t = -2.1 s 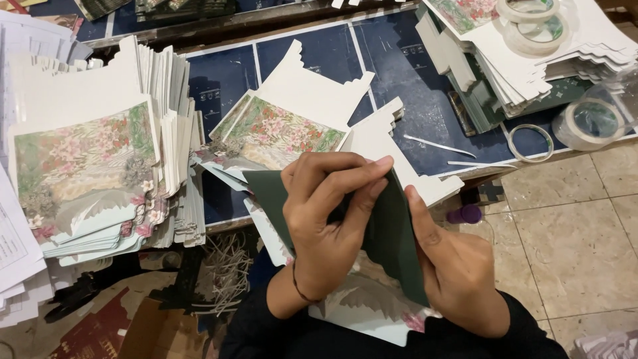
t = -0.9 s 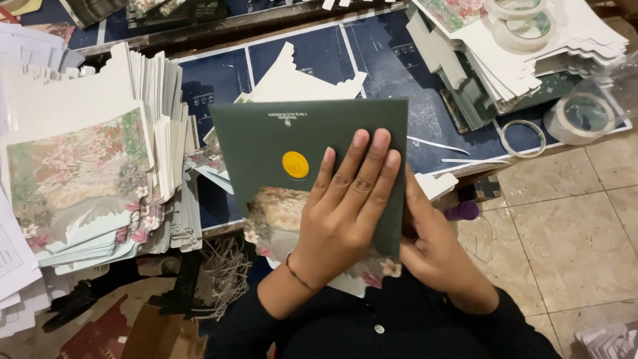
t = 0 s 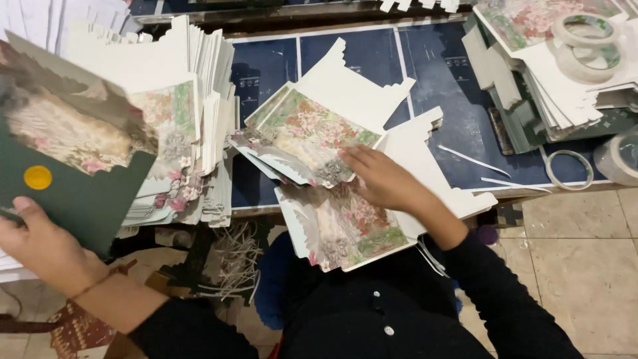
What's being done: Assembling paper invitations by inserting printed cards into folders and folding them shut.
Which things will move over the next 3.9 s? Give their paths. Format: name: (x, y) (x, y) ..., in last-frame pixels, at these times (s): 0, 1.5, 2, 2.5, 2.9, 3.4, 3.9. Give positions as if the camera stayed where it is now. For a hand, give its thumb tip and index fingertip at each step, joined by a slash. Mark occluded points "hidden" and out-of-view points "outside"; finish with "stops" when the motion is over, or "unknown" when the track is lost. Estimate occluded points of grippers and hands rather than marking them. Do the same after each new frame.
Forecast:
green floral invitation folder: (65, 155) (109, 178) stops
green floral invitation folder: (324, 120) hidden hidden hidden (444, 187) (449, 170) (448, 149)
left hand: (26, 200)/(2, 201) (338, 158)/(339, 138) (339, 159)/(340, 141) (348, 125)/(362, 107) (368, 169)/(349, 161) (364, 129)/(365, 118) (340, 80)/(352, 105)

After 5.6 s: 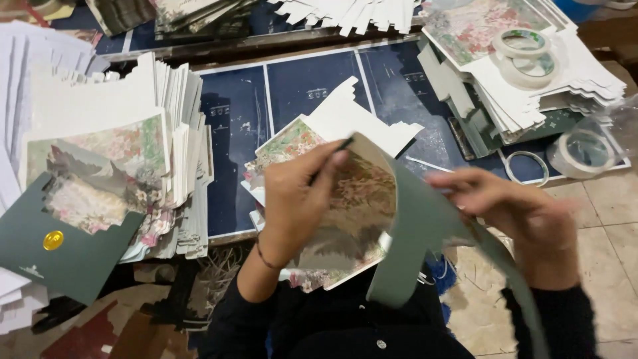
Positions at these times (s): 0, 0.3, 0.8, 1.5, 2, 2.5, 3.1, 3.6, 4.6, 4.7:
green floral invitation folder: (384, 209) (422, 209) (391, 236) (398, 225) (397, 220) (408, 211) (411, 209) (414, 217) (369, 203) (353, 212)
left hand: (343, 159)/(349, 142) (383, 178)/(385, 162) (377, 202)/(376, 182) (355, 233)/(355, 208) (360, 234)/(358, 209) (357, 237)/(364, 213) (363, 238)/(359, 201) (361, 263)/(369, 216) (282, 204)/(268, 164) (285, 189)/(250, 148)
right hand: (558, 204)/(464, 204) (420, 172)/(401, 153) (396, 188)/(392, 178) (434, 161)/(435, 155) (416, 179)/(440, 157) (432, 161)/(459, 139) (365, 230)/(379, 197) (388, 238)/(373, 241) (481, 142)/(473, 120) (453, 145)/(454, 127)

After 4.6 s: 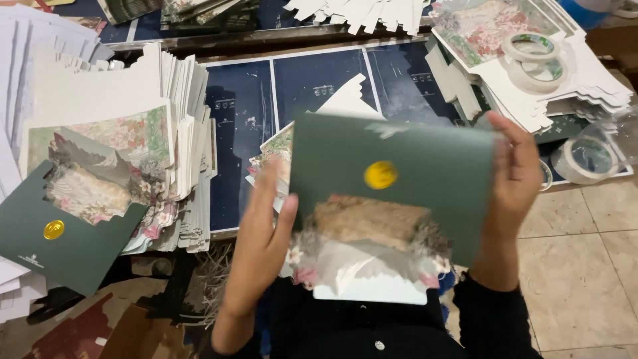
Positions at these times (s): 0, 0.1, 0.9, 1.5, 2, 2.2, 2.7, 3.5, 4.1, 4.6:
green floral invitation folder: (384, 199) (367, 208) (352, 226) (335, 225) (328, 225) (333, 226) (326, 223) (338, 226) (360, 249) (349, 216)
left hand: (296, 198)/(282, 158) (300, 182)/(265, 140) (422, 225)/(407, 180) (439, 271)/(421, 218) (426, 234)/(413, 203) (426, 230)/(413, 202) (417, 224)/(409, 196) (371, 194)/(355, 167) (374, 180)/(383, 164) (380, 192)/(366, 146)
right hand: (499, 141)/(491, 119) (470, 143)/(472, 126) (433, 194)/(437, 185) (447, 229)/(432, 227) (429, 203)/(433, 201) (428, 205)/(433, 203) (428, 194)/(427, 191) (387, 241)/(393, 197) (416, 244)/(411, 214) (417, 242)/(412, 180)

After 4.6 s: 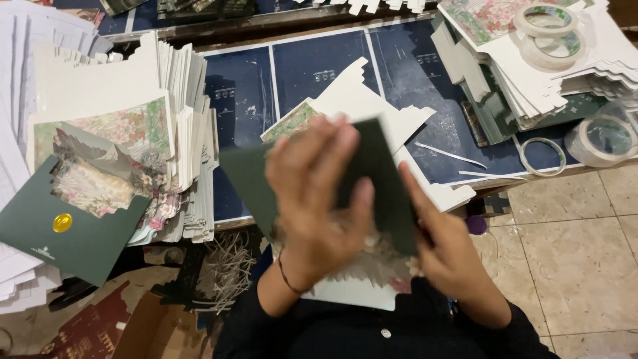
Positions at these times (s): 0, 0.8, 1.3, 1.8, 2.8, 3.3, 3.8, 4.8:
green floral invitation folder: (334, 209) (305, 175) (160, 158) (88, 178) (83, 179) stops
green floral invitation folder: (334, 103) (334, 103) (334, 103) (336, 135) (344, 210) hidden (393, 215) (379, 231)
left hand: (370, 183)/(352, 136) (376, 202)/(388, 157) (103, 185)/(89, 174) (127, 187)/(59, 165) (318, 133)/(310, 109) (328, 165)/(329, 144) (344, 150)/(347, 137) (391, 203)/(380, 178)
right hand: (415, 232)/(408, 169) (373, 250)/(390, 165) (416, 130)/(434, 118) (423, 105)/(428, 99) (548, 125)/(559, 101) (633, 164)/(608, 202) (494, 188)/(467, 150) (400, 183)/(402, 171)

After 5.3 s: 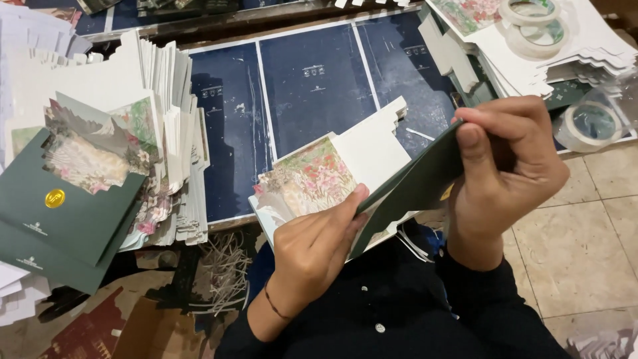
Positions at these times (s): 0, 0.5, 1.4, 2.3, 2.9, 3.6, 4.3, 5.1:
green floral invitation folder: (414, 187) (406, 184) (412, 174) (387, 171) (345, 214) (345, 214) (350, 223) (351, 240)
left hand: (363, 214)/(359, 192) (357, 220)/(358, 196) (346, 214)/(359, 184) (292, 209)/(284, 165) (411, 181)/(388, 134) (428, 191)/(405, 165) (415, 184)/(391, 165) (368, 174)/(377, 155)
right hand: (463, 121)/(468, 114) (405, 153)/(453, 110) (372, 205)/(366, 197) (503, 107)/(496, 78) (401, 149)/(402, 143) (418, 162)/(417, 163) (407, 187)/(409, 156) (400, 225)/(402, 189)

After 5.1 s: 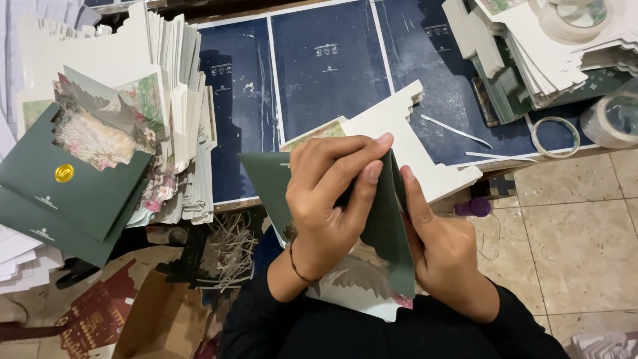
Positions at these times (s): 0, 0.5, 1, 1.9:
green floral invitation folder: (354, 229) (347, 205) (349, 165) (334, 163)
left hand: (374, 163)/(386, 143) (363, 153)/(343, 120) (379, 172)/(409, 140) (365, 174)/(392, 135)
right hand: (406, 216)/(411, 179) (408, 233)/(404, 163) (421, 192)/(440, 141) (392, 214)/(398, 145)

